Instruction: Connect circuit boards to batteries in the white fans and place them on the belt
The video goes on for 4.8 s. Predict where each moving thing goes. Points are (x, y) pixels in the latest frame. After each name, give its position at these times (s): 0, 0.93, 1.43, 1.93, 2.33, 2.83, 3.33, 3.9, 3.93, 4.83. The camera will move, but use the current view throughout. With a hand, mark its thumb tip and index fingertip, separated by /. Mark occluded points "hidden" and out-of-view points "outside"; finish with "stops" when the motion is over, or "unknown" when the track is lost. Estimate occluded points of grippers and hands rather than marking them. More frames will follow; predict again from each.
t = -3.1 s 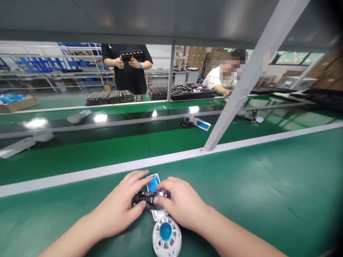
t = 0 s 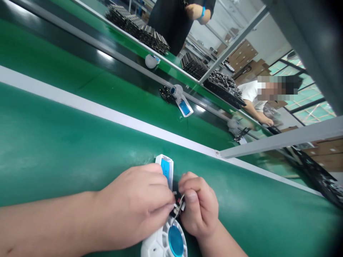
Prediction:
white handheld fan with blue battery and circuit board: (166, 218) (167, 213) (162, 208) hidden hidden hidden hidden hidden hidden hidden
white handheld fan with blue battery and circuit board: (180, 99) (180, 99) (180, 99) (180, 99) (161, 62) (194, 77) (194, 168) (163, 188) (163, 189) (150, 198)
left hand: (171, 201)/(161, 215) (176, 226)/(158, 228) (164, 201)/(157, 206) (90, 50)/(73, 44) (124, 78)/(127, 71) (142, 72)/(132, 74) (185, 166)/(167, 165) (158, 188)/(163, 193) (157, 192)/(163, 199) (163, 194)/(164, 205)
right hand: (189, 193)/(180, 196) (189, 198)/(177, 201) (181, 182)/(173, 186) (176, 169)/(180, 156) (167, 168)/(167, 153) (168, 164)/(168, 152) (164, 180)/(166, 174) (181, 187)/(178, 179) (182, 188)/(179, 179) (178, 227)/(176, 190)

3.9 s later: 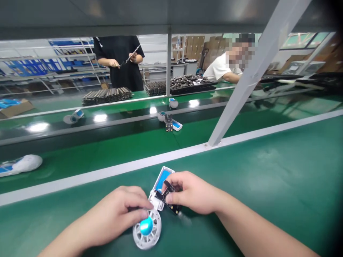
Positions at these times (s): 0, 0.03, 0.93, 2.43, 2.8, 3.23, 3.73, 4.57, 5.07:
white handheld fan with blue battery and circuit board: (154, 211) (154, 211) (150, 220) (145, 222) (143, 221) (141, 223) (139, 224) (128, 211) (106, 143)
left hand: (148, 213)/(156, 215) (148, 217)/(157, 219) (154, 216)/(156, 225) (154, 213)/(152, 228) (153, 213)/(149, 224) (152, 213)/(151, 223) (152, 214)/(151, 225) (156, 207)/(148, 210) (100, 129)/(96, 130)
right hand: (165, 202)/(163, 196) (166, 203)/(163, 196) (167, 237)/(163, 207) (159, 233)/(155, 206) (160, 232)/(155, 205) (160, 231)/(157, 205) (160, 228)/(157, 203) (155, 206)/(150, 192) (165, 178)/(161, 166)

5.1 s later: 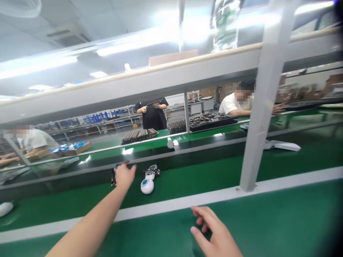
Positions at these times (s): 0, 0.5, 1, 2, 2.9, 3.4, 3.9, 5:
white handheld fan with blue battery and circuit board: (115, 176) (118, 182) (168, 236) outside outside outside outside (130, 241)
left hand: (137, 166)/(133, 166) (121, 171)/(120, 173) (174, 246)/(171, 232) (171, 240)/(170, 250) outside outside outside outside

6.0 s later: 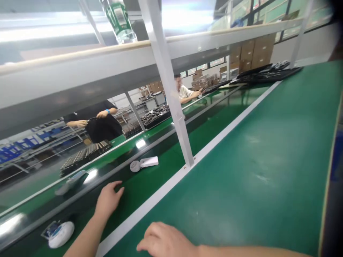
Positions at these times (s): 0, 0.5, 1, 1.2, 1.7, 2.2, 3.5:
white handheld fan with blue battery and circuit board: (143, 164) (136, 167) (122, 228) (128, 236) outside outside outside
left hand: (122, 186)/(121, 182) (132, 170)/(130, 164) (118, 230)/(127, 229) (123, 238)/(135, 240) outside outside outside

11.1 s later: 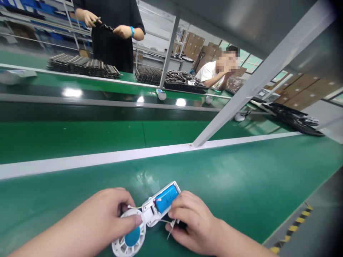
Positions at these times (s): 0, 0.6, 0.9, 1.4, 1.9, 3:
white handheld fan with blue battery and circuit board: (146, 218) (146, 221) (146, 219) (146, 231) (148, 232) (147, 234)
left hand: (137, 213)/(134, 216) (138, 218)/(131, 223) (146, 205)/(144, 216) (151, 223)/(150, 223) (154, 234)/(159, 236) (153, 224)/(151, 240)
right hand: (173, 224)/(168, 215) (173, 220)/(169, 207) (170, 221)/(168, 207) (157, 238)/(159, 205) (159, 236)/(156, 207) (157, 246)/(149, 207)

